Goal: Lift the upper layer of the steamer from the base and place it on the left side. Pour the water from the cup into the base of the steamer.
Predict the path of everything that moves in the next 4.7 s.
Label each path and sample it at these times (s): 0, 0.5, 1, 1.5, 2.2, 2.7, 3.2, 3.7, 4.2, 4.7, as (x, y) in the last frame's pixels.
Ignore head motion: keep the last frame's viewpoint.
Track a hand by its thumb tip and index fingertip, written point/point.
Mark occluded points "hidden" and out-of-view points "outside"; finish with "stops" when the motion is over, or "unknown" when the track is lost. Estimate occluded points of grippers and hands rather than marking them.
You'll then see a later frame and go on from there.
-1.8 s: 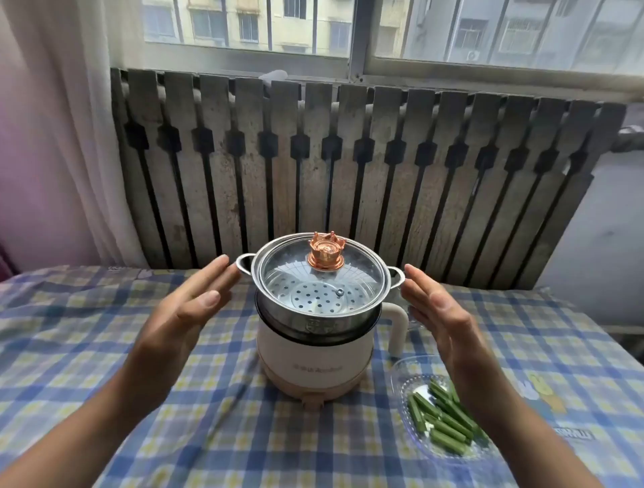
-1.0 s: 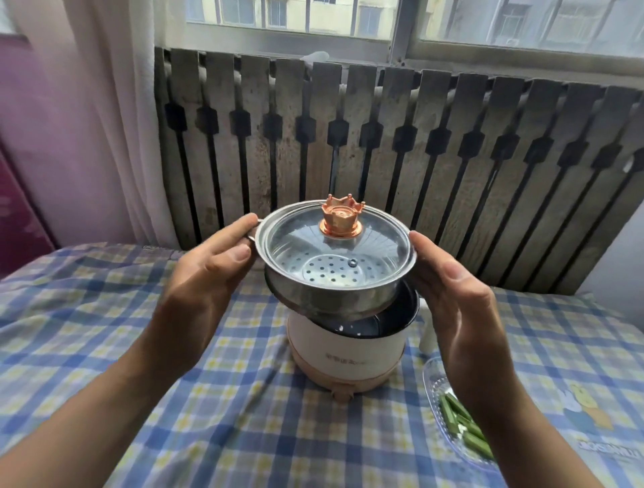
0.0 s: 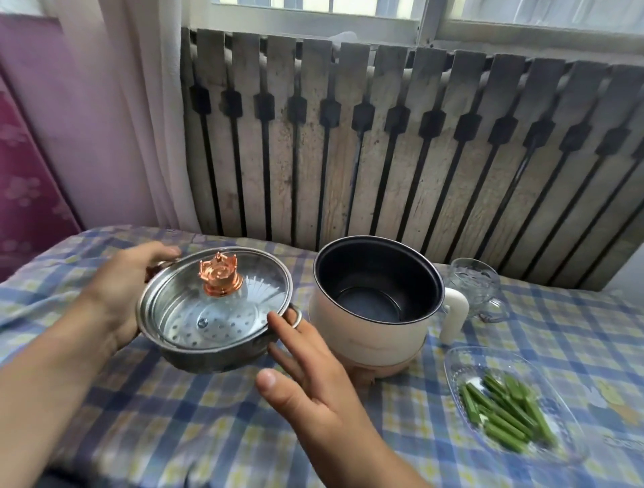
steel steamer basket: (215, 317) (219, 340) stops
glass lid with copper crown knob: (216, 298) (220, 326) stops
clear glass cup: (473, 287) (473, 287) (473, 287) (473, 287) (477, 281) (467, 266) (453, 243) (452, 241) (450, 245) (468, 282)
left hand: (173, 255)/(185, 263) (183, 291)/(188, 307) (167, 272)/(166, 258) (193, 275)/(188, 278) (185, 273)/(181, 261) (184, 273)/(180, 265) (196, 271)/(193, 255) (199, 269)/(196, 254) (199, 268)/(197, 254) (194, 267)/(195, 251)
right hand: (256, 372)/(269, 306) (271, 393)/(268, 346) (446, 294)/(431, 296) (525, 317)/(521, 311) (493, 293)/(494, 319) (486, 273)/(495, 302) (479, 248)/(466, 273) (477, 239)/(468, 264) (475, 243)/(468, 274) (495, 283)/(507, 309)

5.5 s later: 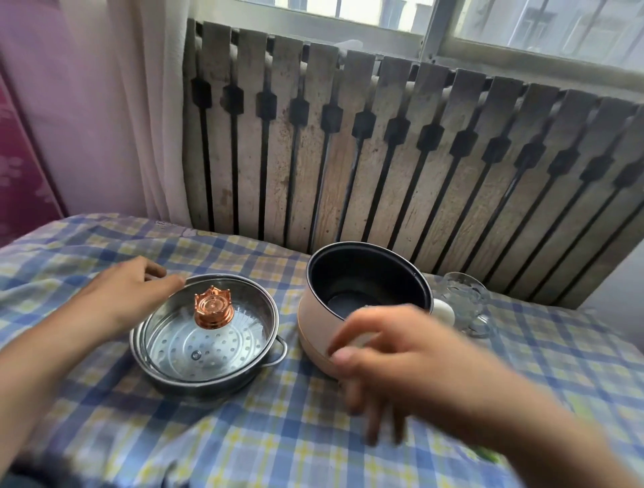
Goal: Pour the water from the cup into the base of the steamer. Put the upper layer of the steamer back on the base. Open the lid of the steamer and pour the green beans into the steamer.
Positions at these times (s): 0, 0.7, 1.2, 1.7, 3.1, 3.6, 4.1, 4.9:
steel steamer basket: (205, 339) (201, 325) (223, 270) (330, 245) (372, 280) stops
glass lid with copper crown knob: (207, 326) (205, 309) (226, 257) (338, 220) (382, 258) (383, 259) (391, 250) (232, 253)
clear plastic dish of green beans: (485, 452) (485, 452) (485, 452) (485, 452) (485, 452) (485, 452) (522, 424) (567, 314)
left hand: (184, 276)/(166, 277) (157, 262)/(165, 258) (124, 192)/(142, 210) (247, 177)/(247, 183) (321, 224)/(301, 222) (404, 243)/(390, 202) (411, 233)/(397, 194) (246, 217)/(197, 164)
right hand: (330, 362)/(327, 365) (252, 380)/(269, 313) (286, 304)/(287, 253) (427, 223)/(383, 217) (471, 253)/(464, 233) (527, 379)/(505, 383) (528, 379)/(507, 386) (566, 301)/(538, 299)

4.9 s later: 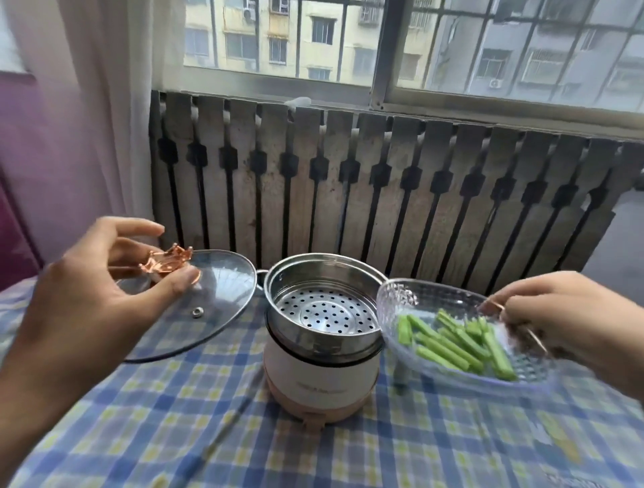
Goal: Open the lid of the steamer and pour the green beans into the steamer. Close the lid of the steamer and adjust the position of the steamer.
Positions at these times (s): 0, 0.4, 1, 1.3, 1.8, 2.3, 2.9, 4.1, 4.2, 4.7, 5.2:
glass lid with copper crown knob: (179, 302) (164, 338) (162, 375) (162, 383) (158, 384) (162, 383) (158, 371) (336, 292) stops
clear plastic dish of green beans: (461, 340) (377, 286) (338, 299) (329, 302) (327, 308) (332, 314) stops
left hand: (187, 268)/(147, 221) (178, 320)/(152, 295) (179, 353)/(160, 333) (183, 361)/(164, 337) (169, 342)/(159, 336) (182, 363)/(167, 333) (171, 363)/(170, 339) (348, 269)/(346, 248) (351, 269)/(349, 247) (358, 301)/(353, 281) (322, 425)/(301, 456)
right hand: (504, 321)/(475, 323) (443, 276)/(433, 281) (398, 283)/(393, 280) (382, 280)/(380, 278) (374, 299)/(386, 305) (421, 281)/(418, 283) (401, 367)/(381, 333) (402, 357)/(394, 342) stops

